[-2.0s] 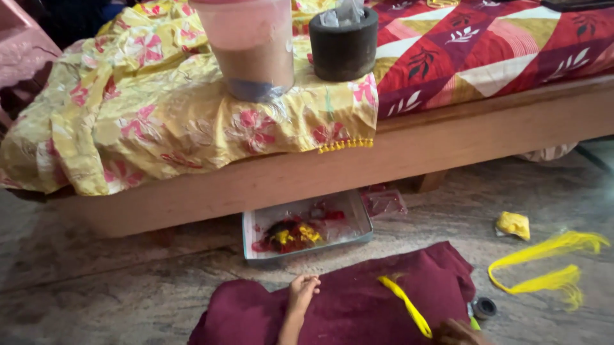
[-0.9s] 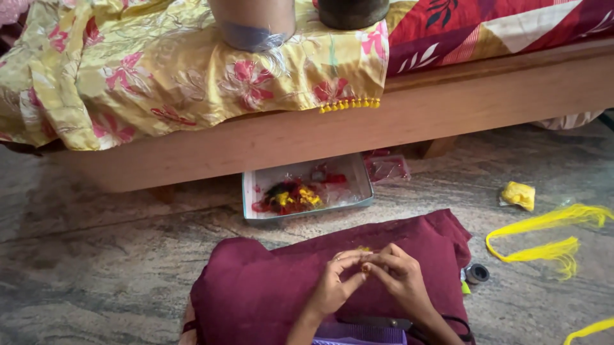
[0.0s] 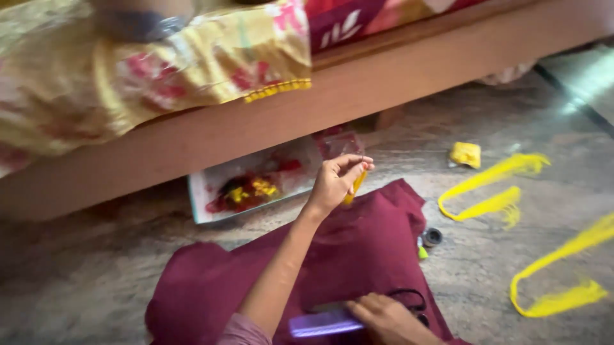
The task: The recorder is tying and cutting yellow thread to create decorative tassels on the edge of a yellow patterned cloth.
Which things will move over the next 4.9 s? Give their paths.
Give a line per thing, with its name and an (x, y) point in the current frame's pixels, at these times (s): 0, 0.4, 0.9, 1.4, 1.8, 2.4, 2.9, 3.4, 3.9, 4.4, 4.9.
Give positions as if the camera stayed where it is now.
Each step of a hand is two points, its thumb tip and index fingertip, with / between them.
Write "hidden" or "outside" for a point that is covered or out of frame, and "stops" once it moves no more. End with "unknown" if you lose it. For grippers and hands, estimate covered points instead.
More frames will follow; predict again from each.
short yellow thread bundle: (357, 184) (395, 213) (392, 231) (378, 235) (378, 235) (379, 232) (365, 243) (332, 230) (322, 167) (311, 146) (312, 150)
purple plastic comb: (328, 323) (401, 227) (445, 207) (402, 233) (412, 210) (415, 214) (420, 240) (381, 284) stops
left hand: (363, 167)/(370, 163) (378, 244)/(383, 244) (361, 251)/(369, 251) (342, 255)/(350, 253) (342, 257)/(350, 252) (343, 256)/(351, 251) (330, 248)/(338, 245) (316, 192)/(321, 188) (264, 87)/(266, 89) (281, 87)/(282, 91) (278, 81)/(279, 92)
right hand: (370, 323)/(352, 302) (426, 254)/(427, 245) (442, 237)/(443, 235) (433, 248)/(432, 239) (430, 237)/(430, 233) (433, 244)/(434, 235) (430, 244)/(427, 241) (332, 198)/(330, 182) (312, 108)/(306, 104) (297, 110)/(295, 110) (295, 103)/(293, 98)

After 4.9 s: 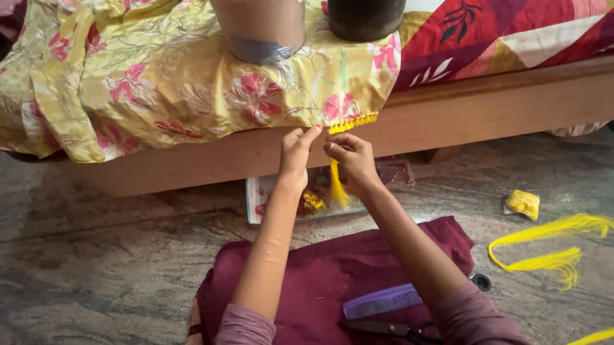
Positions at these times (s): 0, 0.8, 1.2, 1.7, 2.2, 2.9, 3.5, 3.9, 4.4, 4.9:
short yellow thread bundle: (337, 184) (335, 180) (331, 173) (333, 181) (336, 184) (338, 180) (329, 179) (329, 173) (335, 166) (336, 161)
left hand: (317, 127)/(316, 137) (317, 125)/(319, 133) (316, 126)/(320, 129) (319, 127)/(323, 130) (319, 128)/(323, 131) (318, 127)/(322, 131) (319, 128)/(321, 133) (321, 128)/(324, 126) (337, 135)/(337, 119) (324, 123)/(334, 114)
right hand: (328, 146)/(327, 141) (330, 143)/(328, 138) (331, 139)/(329, 138) (330, 141)/(328, 140) (331, 149)/(331, 146) (329, 147)/(328, 145) (329, 142)/(329, 139) (334, 127)/(339, 120) (342, 120)/(342, 116) (330, 103)/(328, 100)

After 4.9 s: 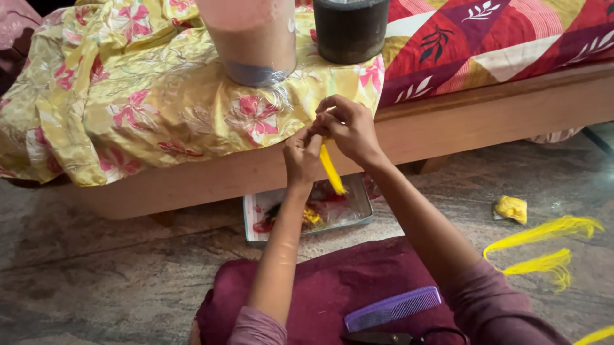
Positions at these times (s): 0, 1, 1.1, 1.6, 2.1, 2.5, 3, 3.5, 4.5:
short yellow thread bundle: (330, 170) (323, 114) (324, 107) (320, 87) (321, 136) (322, 175) (316, 189) (336, 184) (327, 165)
purple plastic comb: (392, 309) (392, 309) (392, 309) (392, 309) (392, 309) (392, 309) (392, 309) (392, 309) (380, 309)
left hand: (317, 133)/(326, 125) (308, 144)/(325, 142) (309, 145)/(324, 144) (313, 144)/(323, 140) (313, 147)/(307, 139) (312, 143)/(303, 141) (313, 150)/(302, 151) (311, 151)/(311, 145) (315, 140)/(322, 141)
right hand: (322, 114)/(320, 112) (345, 27)/(344, 30) (345, 15)/(345, 19) (344, 0)/(338, 11) (386, 79)/(387, 80) (332, 224)/(329, 225) (320, 155)/(316, 163) (322, 148)/(318, 151) (393, 308)/(387, 297)

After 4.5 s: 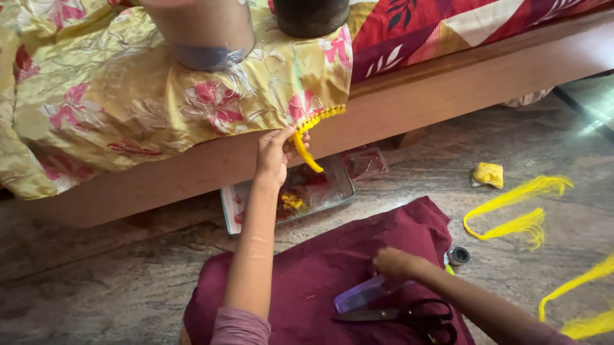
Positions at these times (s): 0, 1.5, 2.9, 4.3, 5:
short yellow thread bundle: (305, 153) (304, 159) (302, 174) (306, 155) (302, 165)
purple plastic comb: (369, 291) (367, 170) (376, 281) stops
left hand: (290, 128)/(298, 128) (291, 131)/(294, 139) (297, 140)/(305, 139) (303, 140)/(303, 137) (302, 138)/(301, 137)
right hand: (383, 288)/(377, 278) (361, 165)/(352, 149) (321, 149)/(313, 145) (269, 74)/(267, 70) (303, 135)/(305, 139)

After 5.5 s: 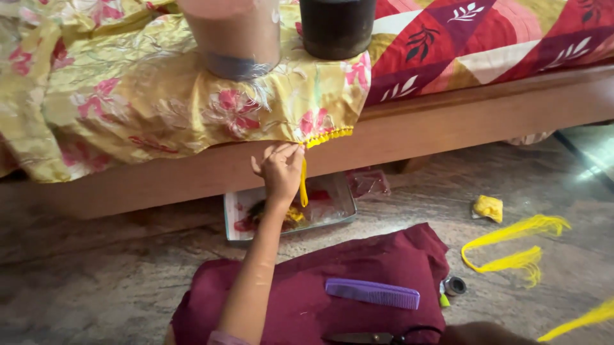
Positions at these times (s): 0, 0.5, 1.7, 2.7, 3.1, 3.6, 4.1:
short yellow thread bundle: (303, 180) (301, 163) (298, 174) (303, 176) (310, 175) (305, 174) hidden

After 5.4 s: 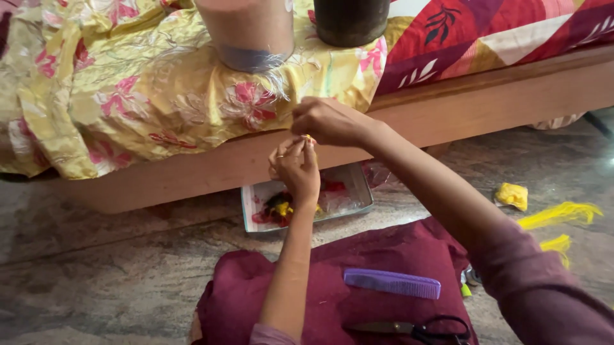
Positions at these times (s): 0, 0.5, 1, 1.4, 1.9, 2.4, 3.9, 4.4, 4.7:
short yellow thread bundle: (310, 140) (314, 138) (319, 168) (317, 165) (315, 160) (310, 161) (314, 168) (317, 165) (319, 168)
right hand: (303, 131)/(303, 132) (317, 134)/(309, 131) (334, 143)/(325, 136) (291, 126)/(296, 127) (316, 144)/(314, 137) (319, 146)/(315, 140) (315, 135)/(312, 139) (324, 133)/(320, 136) (320, 139)/(322, 137)

